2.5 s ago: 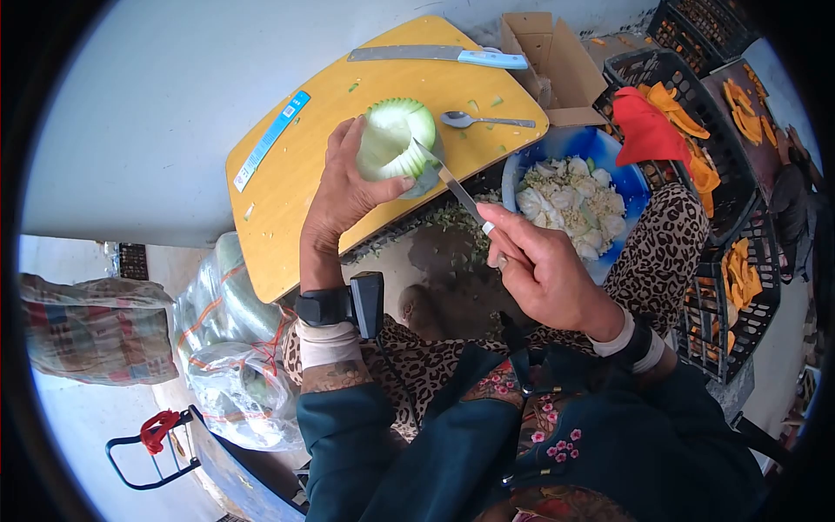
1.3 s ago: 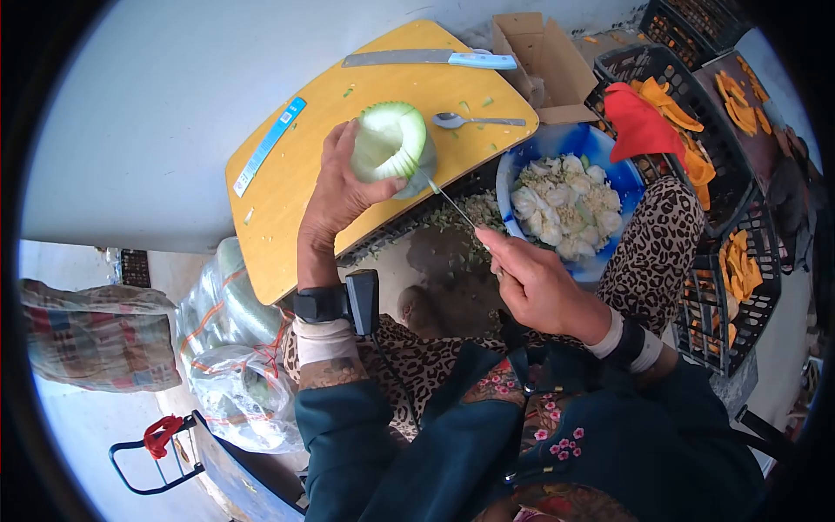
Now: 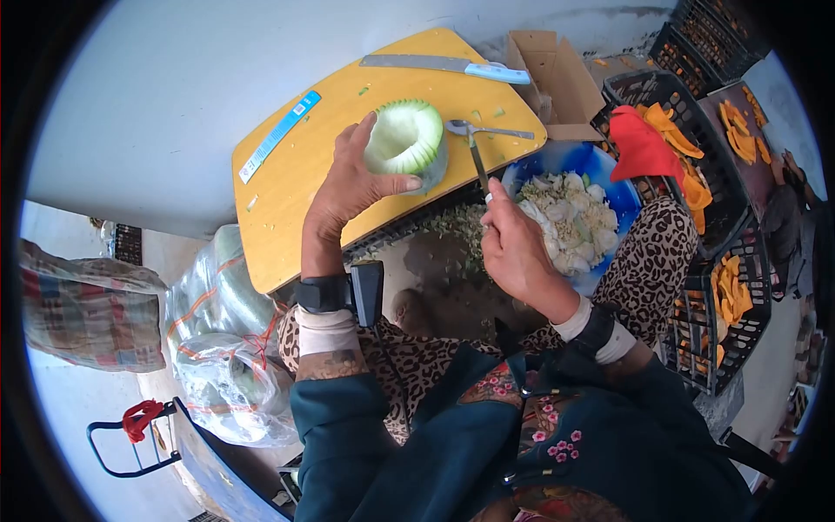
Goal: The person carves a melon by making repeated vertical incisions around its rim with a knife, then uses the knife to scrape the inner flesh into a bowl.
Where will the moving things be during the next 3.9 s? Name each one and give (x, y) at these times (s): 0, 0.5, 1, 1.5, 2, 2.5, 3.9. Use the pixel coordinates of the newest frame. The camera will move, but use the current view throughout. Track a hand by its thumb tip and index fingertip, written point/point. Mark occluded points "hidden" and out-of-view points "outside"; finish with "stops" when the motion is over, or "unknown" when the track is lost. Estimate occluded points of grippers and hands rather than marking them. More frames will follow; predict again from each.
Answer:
small pointed knife: (484, 183) (523, 165) (469, 211) (466, 223) (465, 227) (453, 198) (463, 208)
left hand: (420, 185)/(371, 119) (425, 192)/(381, 119) (430, 199)/(388, 118) (430, 195)/(385, 116) (430, 193)/(385, 117) (426, 189)/(386, 119) (420, 197)/(384, 119)
right hand: (493, 228)/(492, 182) (518, 224)/(521, 172) (487, 260)/(481, 212) (489, 268)/(474, 220) (490, 271)/(475, 224) (474, 259)/(463, 205) (490, 251)/(475, 206)

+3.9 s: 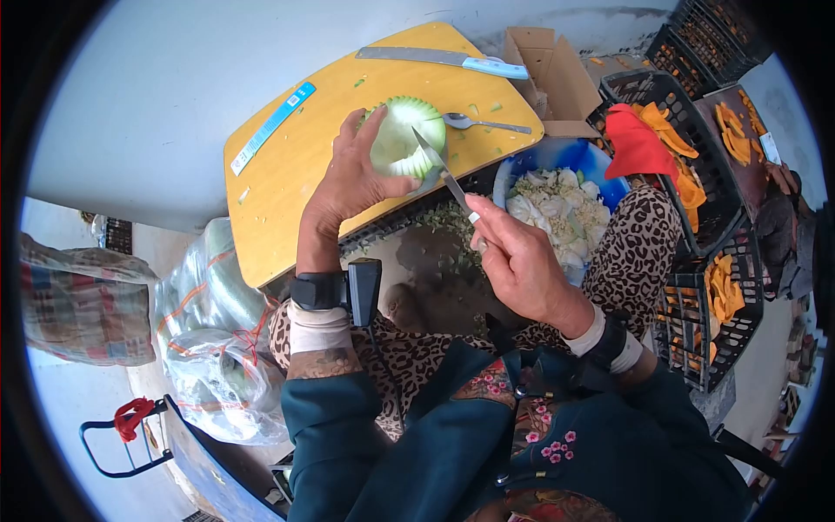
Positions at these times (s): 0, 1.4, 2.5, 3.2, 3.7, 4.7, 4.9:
small pointed knife: (461, 198) (470, 222) (478, 206) (471, 205) (456, 180) (470, 197) (471, 198)
right hand: (488, 242)/(473, 197) (500, 267)/(479, 221) (506, 255)/(489, 210) (501, 264)/(481, 210) (488, 232)/(470, 184) (500, 242)/(482, 197) (500, 239)/(481, 193)

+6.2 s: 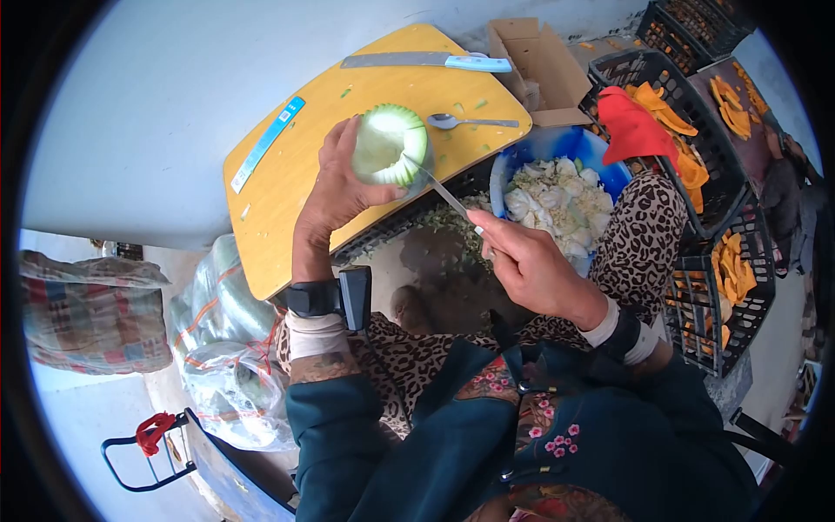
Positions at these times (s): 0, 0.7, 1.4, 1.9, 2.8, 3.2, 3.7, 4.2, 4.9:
small pointed knife: (463, 213) (489, 213) (470, 202) (468, 206) (453, 195) (475, 229) (475, 202) (461, 198) (453, 196)
right hand: (496, 251)/(473, 210) (531, 253)/(504, 216) (505, 243)/(480, 201) (507, 248)/(480, 208) (493, 246)/(461, 200) (511, 280)/(481, 237) (510, 245)/(485, 205) (494, 235)/(469, 196) (488, 231)/(461, 194)

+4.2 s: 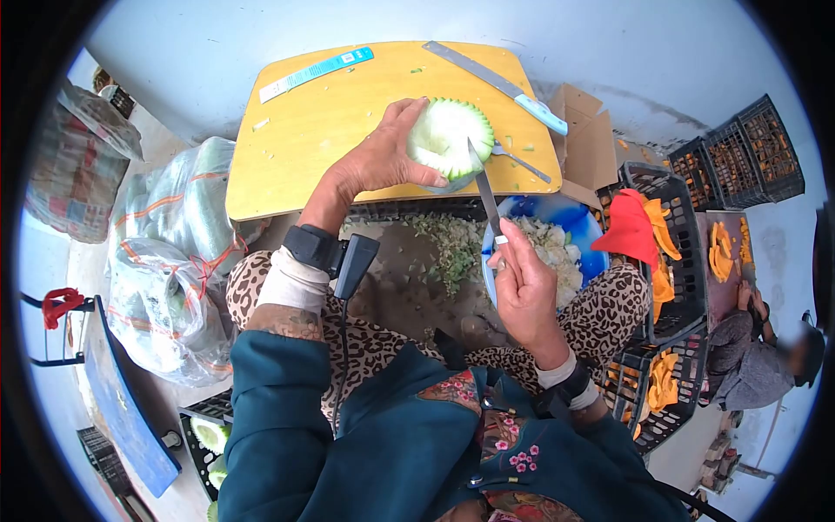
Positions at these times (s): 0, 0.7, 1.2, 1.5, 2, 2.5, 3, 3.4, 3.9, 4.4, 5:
small pointed knife: (494, 219) (490, 214) (477, 185) (483, 200) (563, 212) (509, 218) (492, 224) (493, 228) (490, 218) (484, 201) (504, 237)
right hand: (506, 264)/(504, 221) (503, 259)/(500, 216) (485, 227)/(484, 185) (493, 244)/(493, 200) (552, 255)/(563, 220) (513, 266)/(519, 226) (502, 272)/(504, 231) (504, 277)/(506, 234) (498, 276)/(500, 224) (487, 255)/(493, 205) (513, 286)/(514, 244)

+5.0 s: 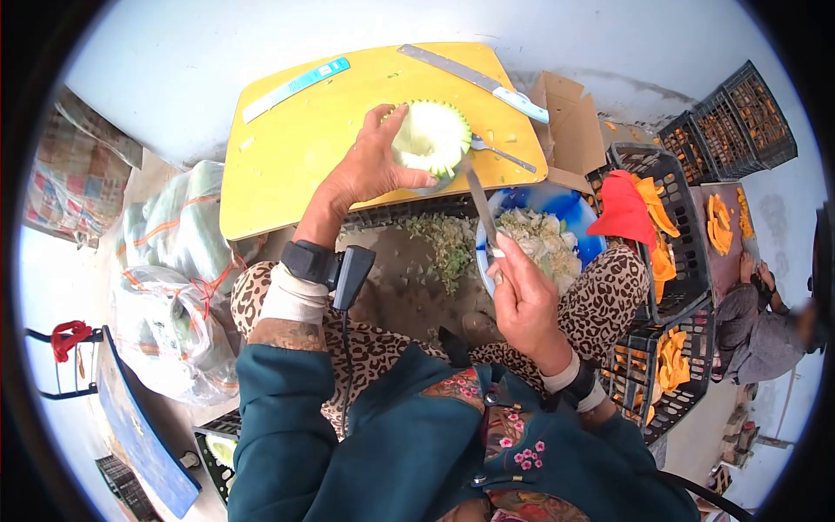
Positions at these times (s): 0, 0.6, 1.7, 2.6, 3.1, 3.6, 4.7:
small pointed knife: (489, 230) (491, 223) (479, 214) (465, 180) (474, 202) (481, 211) (491, 215)
right hand: (503, 277)/(499, 235) (502, 268)/(500, 228) (497, 258)/(487, 218) (478, 227)/(474, 182) (486, 243)/(481, 201) (501, 259)/(493, 215) (509, 261)/(500, 218)

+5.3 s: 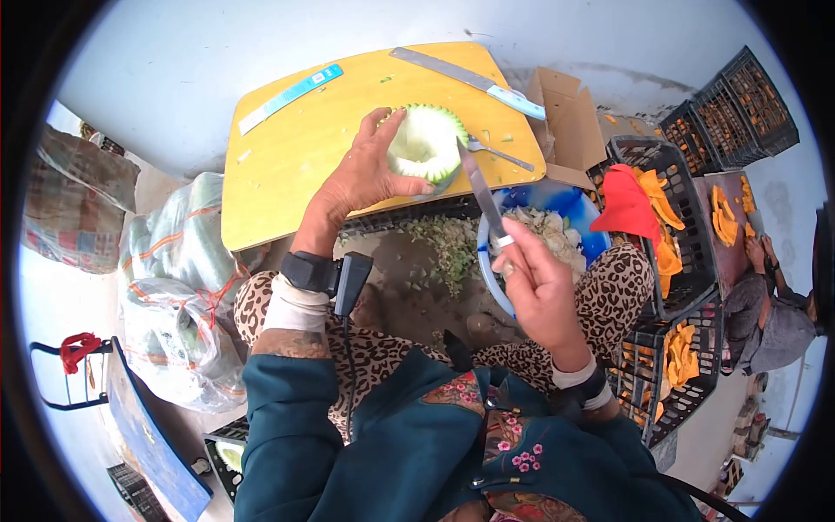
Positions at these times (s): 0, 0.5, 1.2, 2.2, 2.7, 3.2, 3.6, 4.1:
small pointed knife: (494, 219) (481, 223) (478, 223) (472, 207) (478, 217) (459, 194) (461, 195) (464, 203)
right hand: (509, 266)/(506, 222) (501, 269)/(493, 228) (498, 272)/(489, 230) (491, 254)/(479, 212) (500, 261)/(488, 219) (479, 241)/(468, 198) (474, 246)/(469, 197) (484, 250)/(473, 207)

